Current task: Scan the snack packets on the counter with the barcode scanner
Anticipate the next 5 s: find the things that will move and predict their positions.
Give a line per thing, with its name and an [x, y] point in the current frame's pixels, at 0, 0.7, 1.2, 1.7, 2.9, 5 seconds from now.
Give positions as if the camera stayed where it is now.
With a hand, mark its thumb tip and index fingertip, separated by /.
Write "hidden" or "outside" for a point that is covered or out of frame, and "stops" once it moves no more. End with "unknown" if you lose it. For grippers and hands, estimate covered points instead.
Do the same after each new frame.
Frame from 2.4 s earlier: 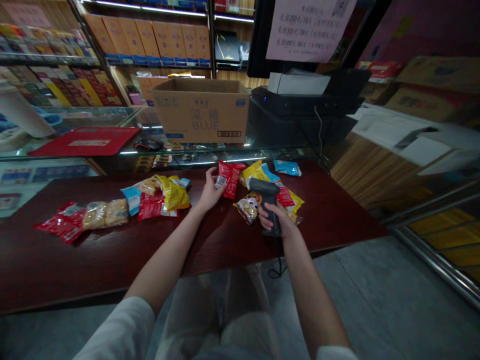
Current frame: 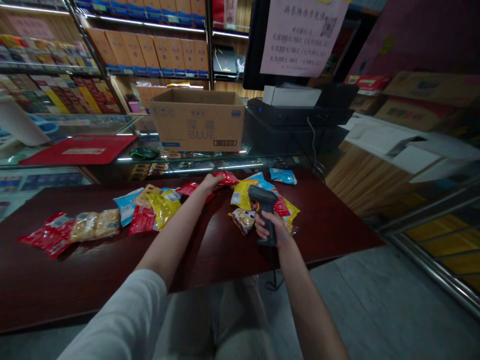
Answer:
black barcode scanner: [265, 206] [260, 209] [260, 209] [262, 208] [258, 210] [300, 208]
red snack packet: [226, 179] [217, 197] [210, 194] [196, 193] [183, 220] [183, 220]
small yellow snack packet: [243, 193] [243, 193] [243, 193] [243, 193] [229, 184] [180, 196]
left hand: [228, 178]/[223, 176] [220, 204]/[217, 185] [209, 200]/[199, 176] [213, 200]/[206, 194] [231, 200]/[224, 180] [256, 196]/[250, 193]
right hand: [261, 212]/[255, 209] [255, 215]/[253, 217] [256, 215]/[254, 216] [259, 214]/[254, 212] [253, 218]/[254, 217] [297, 210]/[298, 216]

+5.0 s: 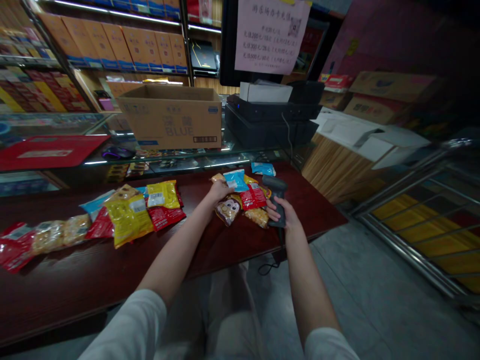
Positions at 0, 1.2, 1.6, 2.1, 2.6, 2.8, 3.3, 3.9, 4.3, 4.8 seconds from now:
black barcode scanner: [276, 196] [235, 200] [262, 183] [263, 184] [263, 185] [263, 186] [256, 190] [249, 193] [254, 192] [267, 186]
light blue snack packet: [235, 180] [202, 177] [167, 184] [185, 199] stops
small clear cracker packet: [217, 178] [217, 178] [217, 178] [217, 178] [218, 181] [217, 181] [209, 178] [208, 178] [182, 172] [165, 183]
left hand: [237, 189]/[232, 187] [204, 193]/[201, 179] [162, 185]/[146, 169] [211, 188]/[203, 177] [212, 187]/[211, 176] [218, 188]/[214, 181] [207, 180]/[212, 178] [205, 182]/[211, 175] [183, 179]/[179, 170] [199, 194]/[191, 180]
right hand: [273, 198]/[275, 204] [227, 209]/[231, 208] [259, 187]/[258, 190] [262, 188]/[259, 189] [262, 190]/[262, 196] [263, 190]/[265, 198] [254, 195]/[257, 200] [244, 201]/[247, 202] [250, 198]/[253, 200] [266, 189]/[263, 193]

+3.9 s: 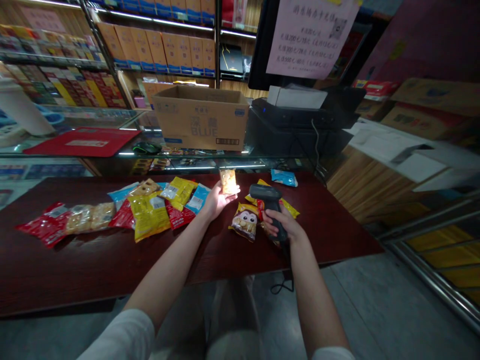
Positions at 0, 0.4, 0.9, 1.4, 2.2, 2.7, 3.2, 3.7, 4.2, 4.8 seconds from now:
black barcode scanner: [270, 203] [275, 203] [291, 199] [304, 218] [250, 221] [246, 214] [305, 190] [292, 183] [280, 201] [264, 196]
small clear cracker packet: [228, 181] [204, 173] [188, 183] [192, 193] stops
yellow cartoon monkey snack packet: [245, 221] [245, 221] [245, 221] [241, 197] [216, 191] [217, 189] [196, 188] [208, 229] stops
red snack packet: [257, 204] [257, 204] [257, 204] [257, 204] [257, 204] [257, 204] [257, 204] [268, 201] [245, 199] [228, 177]
left hand: [224, 185]/[230, 179] [204, 179]/[200, 170] [218, 197]/[211, 182] [242, 198]/[234, 185] [218, 183]/[232, 178] [219, 175]/[229, 179] [199, 186]/[195, 166] [263, 216]/[261, 197] [240, 212]/[241, 198] [222, 179]/[231, 178]
right hand: [264, 211]/[267, 212] [271, 208]/[273, 211] [290, 201]/[286, 205] [300, 222]/[299, 229] [245, 225]/[240, 222] [241, 220]/[238, 217] [298, 186]/[294, 188] [286, 182]/[285, 184] [273, 203]/[271, 200] [267, 200]/[258, 201]

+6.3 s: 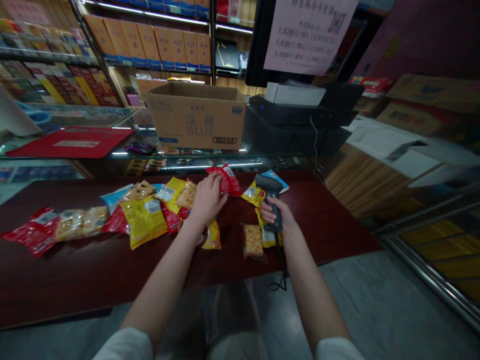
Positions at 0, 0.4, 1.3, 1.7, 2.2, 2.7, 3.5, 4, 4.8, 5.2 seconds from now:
black barcode scanner: [271, 195] [274, 194] [282, 193] [281, 191] [263, 200] [263, 201] [277, 194] [284, 192] [273, 197] [263, 207]
red snack packet: [226, 180] [199, 189] [188, 180] stops
small yellow snack packet: [253, 194] [253, 194] [258, 191] [246, 186] [226, 182] [226, 185] [205, 183] [215, 186] stops
clear-wrapped golden pastry: [253, 240] [253, 240] [253, 240] [253, 240] [253, 240] [253, 240] [253, 240] [253, 236] [217, 201] [214, 201]
left hand: [224, 193]/[223, 178] [196, 199]/[194, 185] [250, 198]/[241, 191] [235, 192]/[235, 187] [220, 195]/[216, 189] [219, 195]/[217, 189] [224, 200]/[218, 189] [249, 243]/[244, 225] [208, 181]/[221, 185] [202, 179]/[217, 184]
right hand: [266, 198]/[265, 200] [270, 197]/[266, 196] [281, 193]/[274, 192] [279, 193]/[271, 191] [260, 204]/[253, 203] [258, 205]/[253, 204] [274, 196]/[267, 193] [282, 192]/[275, 192] [271, 201]/[261, 199] [263, 211]/[255, 212]

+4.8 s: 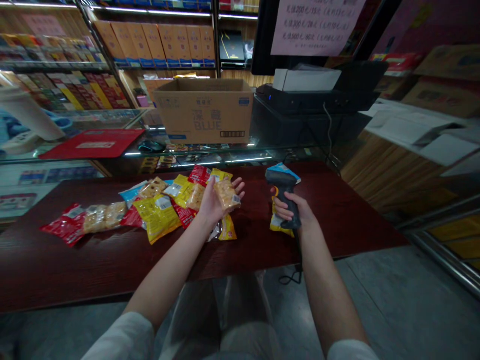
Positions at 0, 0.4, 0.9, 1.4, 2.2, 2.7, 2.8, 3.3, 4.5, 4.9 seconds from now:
black barcode scanner: [285, 190] [274, 200] [271, 203] [274, 199] [279, 195] [293, 191] [296, 190] [305, 188] [278, 196] [277, 196]
clear-wrapped golden pastry: [227, 195] [225, 195] [222, 193] [217, 187] [216, 178] stops
small yellow snack packet: [280, 222] [280, 222] [280, 222] [280, 222] [280, 222] [280, 222] [280, 222] [285, 225] [236, 182] [239, 182]
left hand: [217, 175]/[230, 179] [212, 174]/[227, 178] [211, 174]/[223, 177] [211, 174]/[210, 170] [221, 185]/[222, 168] [220, 185]/[222, 171] [229, 187]/[232, 175] [276, 223]/[270, 218] [240, 191]/[236, 173] [241, 191]/[239, 175]
right hand: [283, 193]/[272, 192] [274, 203]/[266, 205] [272, 206]/[264, 210] [275, 201]/[266, 203] [280, 195]/[270, 197] [293, 187]/[286, 190] [296, 186]/[290, 191] [307, 185]/[297, 188] [276, 196]/[271, 199] [275, 196]/[269, 200]

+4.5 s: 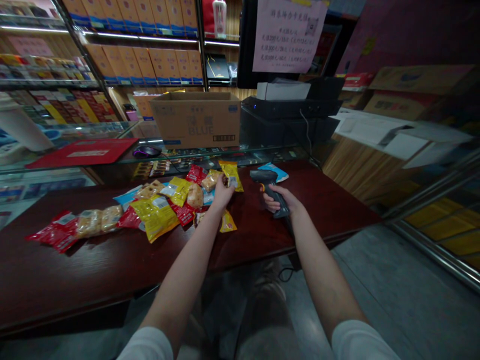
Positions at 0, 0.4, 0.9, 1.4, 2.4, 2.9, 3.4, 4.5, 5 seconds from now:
black barcode scanner: [269, 187] [269, 187] [268, 188] [269, 186] [277, 184] hidden hidden [278, 180] [278, 181]
small yellow snack packet: [231, 176] [233, 177] [234, 177] [215, 167] [196, 177] stops
light blue snack packet: [275, 171] [275, 171] [275, 171] [275, 171] [275, 171] [275, 171] hidden [259, 182] [259, 183]
left hand: [234, 188]/[230, 172] [236, 188]/[232, 174] [236, 189]/[234, 175] [215, 174]/[209, 164] [219, 180]/[221, 174] [222, 179]/[224, 175] [224, 181]/[227, 176] [255, 199]/[252, 187] [257, 203]/[257, 189]
right hand: [268, 186]/[263, 191] [266, 187]/[262, 192] [266, 189]/[261, 193] [267, 186]/[262, 188] [271, 182]/[272, 182] unknown

